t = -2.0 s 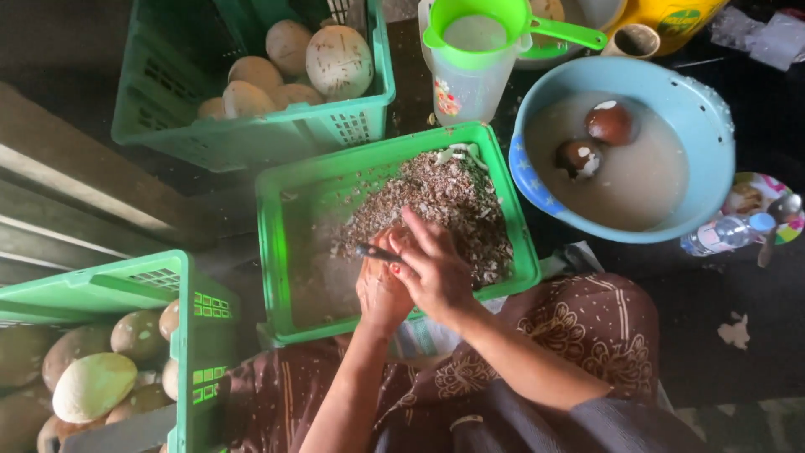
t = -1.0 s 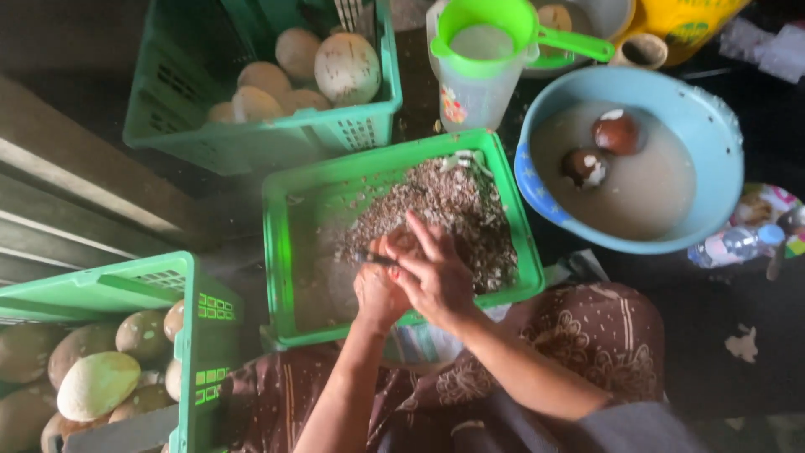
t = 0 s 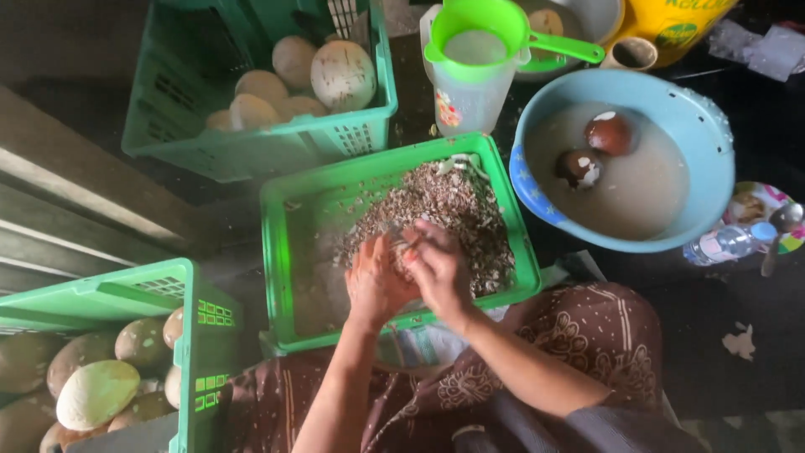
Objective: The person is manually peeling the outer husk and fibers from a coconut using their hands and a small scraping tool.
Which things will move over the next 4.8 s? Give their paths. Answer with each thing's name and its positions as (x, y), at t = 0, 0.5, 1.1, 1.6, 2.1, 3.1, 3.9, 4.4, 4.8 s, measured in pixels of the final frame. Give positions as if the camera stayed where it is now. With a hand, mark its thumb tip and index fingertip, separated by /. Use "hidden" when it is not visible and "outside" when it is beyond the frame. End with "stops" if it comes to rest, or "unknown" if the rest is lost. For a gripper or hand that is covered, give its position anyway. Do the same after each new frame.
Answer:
small dark metal scraper: (396, 234) (390, 232) (413, 215) (401, 240) (427, 218) (382, 256) (374, 252) (407, 226) (412, 229)
left hand: (423, 290)/(391, 234) (427, 281)/(392, 243) (424, 290)/(403, 232) (416, 264)/(397, 229) (441, 283)/(391, 237) (422, 273)/(397, 240) (427, 282)/(400, 235) (427, 294)/(405, 239) (434, 292)/(387, 229)
right hand: (402, 252)/(399, 236) (399, 246)/(392, 233) (416, 232)/(412, 226) (403, 254)/(401, 245) (423, 229)/(420, 228) (394, 265)/(385, 249) (389, 269)/(381, 244) (407, 237)/(403, 235) (413, 245)/(414, 250)

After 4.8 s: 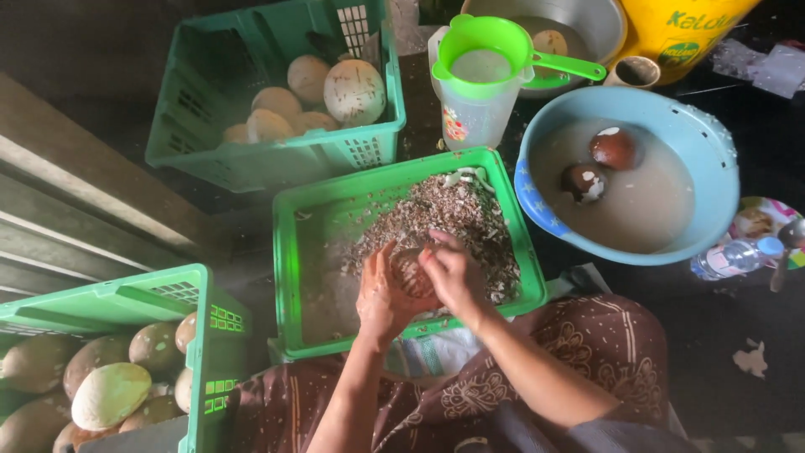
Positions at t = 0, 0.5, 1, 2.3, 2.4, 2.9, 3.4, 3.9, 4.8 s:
small dark metal scraper: (419, 242) (379, 272) (412, 243) (387, 254) (413, 234) (395, 271) (400, 246) (419, 228) (411, 242)
left hand: (439, 304)/(394, 242) (427, 288)/(404, 247) (439, 310)/(409, 248) (435, 299)/(409, 246) (439, 305)/(412, 244) (432, 297)/(410, 245) (438, 310)/(411, 248) (427, 317)/(411, 247) (433, 303)/(408, 239)
right hand: (420, 256)/(420, 262) (397, 288)/(389, 264) (406, 254)/(402, 248) (399, 271)/(394, 250) (413, 248)/(408, 237) (409, 283)/(402, 266) (410, 261)/(407, 262) (415, 240)/(413, 239) (407, 249)/(404, 252)

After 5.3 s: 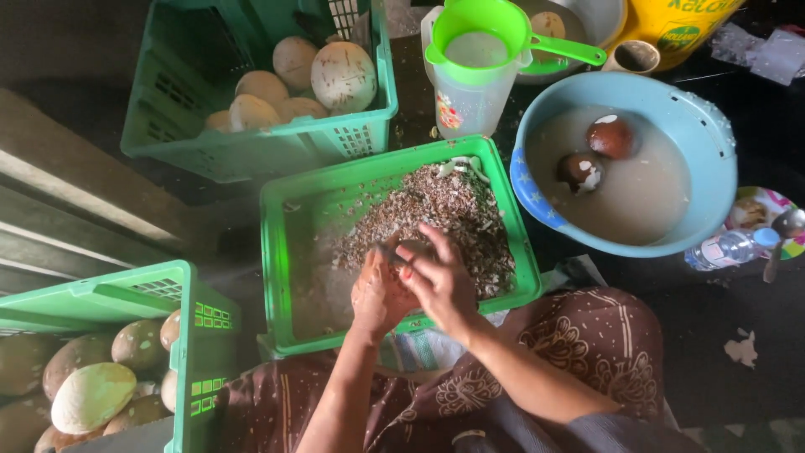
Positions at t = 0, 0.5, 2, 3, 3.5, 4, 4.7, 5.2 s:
brown partly peeled coconut: (407, 259) (407, 259) (415, 267) (410, 274) (414, 273) (417, 274) (404, 257) (404, 263)
small dark metal scraper: (389, 254) (388, 255) (423, 215) (410, 227) (417, 229) (413, 219) (374, 262) (395, 238)
right hand: (402, 267)/(396, 256) (395, 260)/(389, 242) (408, 227)/(405, 235) (410, 241)/(414, 245) (413, 242)/(405, 259) (416, 240)/(408, 232) (390, 275)/(383, 248) (411, 250)/(407, 242)

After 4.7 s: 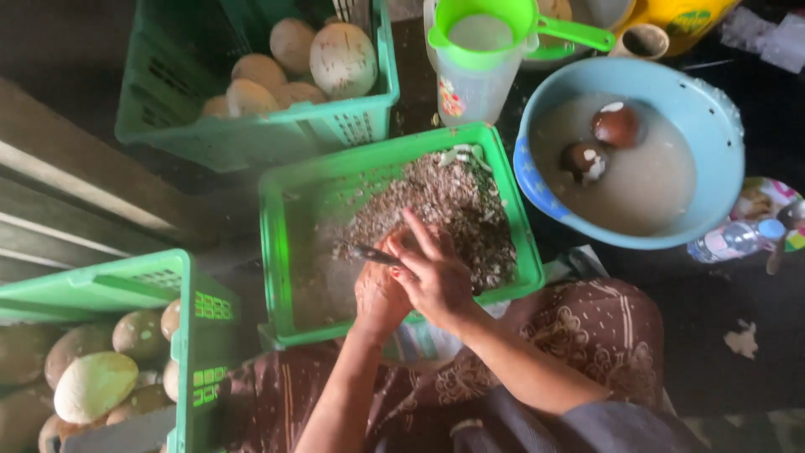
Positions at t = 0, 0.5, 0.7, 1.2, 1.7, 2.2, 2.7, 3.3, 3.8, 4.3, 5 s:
small dark metal scraper: (376, 255) (397, 231) (410, 217) (416, 203) (413, 200) (382, 228) (442, 212) (381, 251) (408, 211) (431, 199) (406, 227)
left hand: (421, 286)/(407, 233) (437, 284)/(401, 231) (437, 287)/(409, 227) (433, 293)/(409, 230) (435, 290)/(408, 225) (441, 281)/(409, 243) (438, 293)/(404, 224) (428, 272)/(402, 219) (438, 285)/(406, 219) (425, 294)/(409, 227) (436, 288)/(404, 228)
right hand: (392, 269)/(386, 241) (413, 243)/(409, 235) (415, 235)/(407, 229) (418, 217)/(410, 222) (405, 215)/(407, 220) (395, 243)/(390, 224) (436, 222)/(431, 226) (395, 263)/(391, 242) (403, 218)/(405, 230) (446, 220)/(427, 221) (408, 243)/(407, 232)

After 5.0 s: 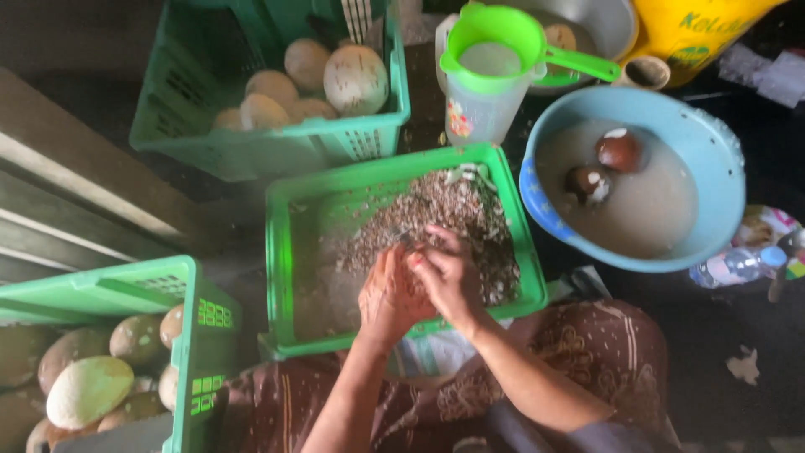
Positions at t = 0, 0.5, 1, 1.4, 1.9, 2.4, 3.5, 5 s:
brown partly peeled coconut: (415, 273) (416, 270) (407, 258) (409, 267) (408, 262) (413, 274) (426, 273) (415, 267)
small dark metal scraper: (409, 243) (428, 222) (384, 263) (390, 254) (381, 256) (451, 219) (434, 216) (430, 238)
left hand: (437, 304)/(406, 243) (441, 309)/(407, 246) (430, 288)/(405, 241) (427, 286)/(404, 260) (432, 283)/(403, 240) (438, 302)/(397, 237) (443, 311)/(414, 244) (437, 299)/(414, 235)
right hand: (410, 258)/(409, 247) (428, 240)/(419, 236) (395, 275)/(391, 258) (403, 271)/(399, 251) (399, 270)/(395, 249) (453, 230)/(447, 233) (431, 229)/(422, 229) (429, 251)/(424, 230)

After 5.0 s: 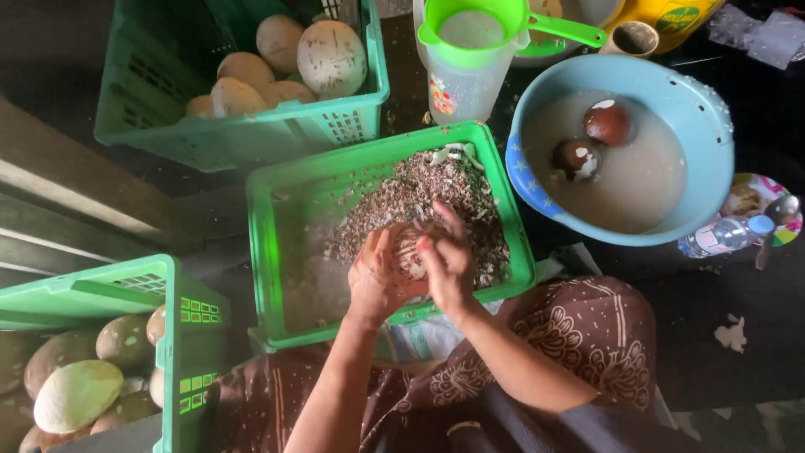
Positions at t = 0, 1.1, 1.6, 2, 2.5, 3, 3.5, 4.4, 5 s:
small dark metal scraper: (421, 228) (434, 209) (388, 267) (379, 259) (418, 215) (375, 272) (418, 205) stops
left hand: (430, 289)/(406, 224) (441, 293)/(405, 240) (434, 284)/(409, 224) (432, 272)/(409, 227) (442, 283)/(399, 235) (426, 271)/(400, 230) (427, 293)/(414, 231) (438, 285)/(384, 224) (433, 295)/(399, 232)
right hand: (420, 240)/(416, 219) (430, 219)/(427, 220) (404, 268)/(395, 251) (394, 269)/(385, 251) (417, 230)/(413, 221) (387, 276)/(381, 258) (414, 222)/(415, 220) (418, 232)/(411, 226) (406, 222)/(402, 223)

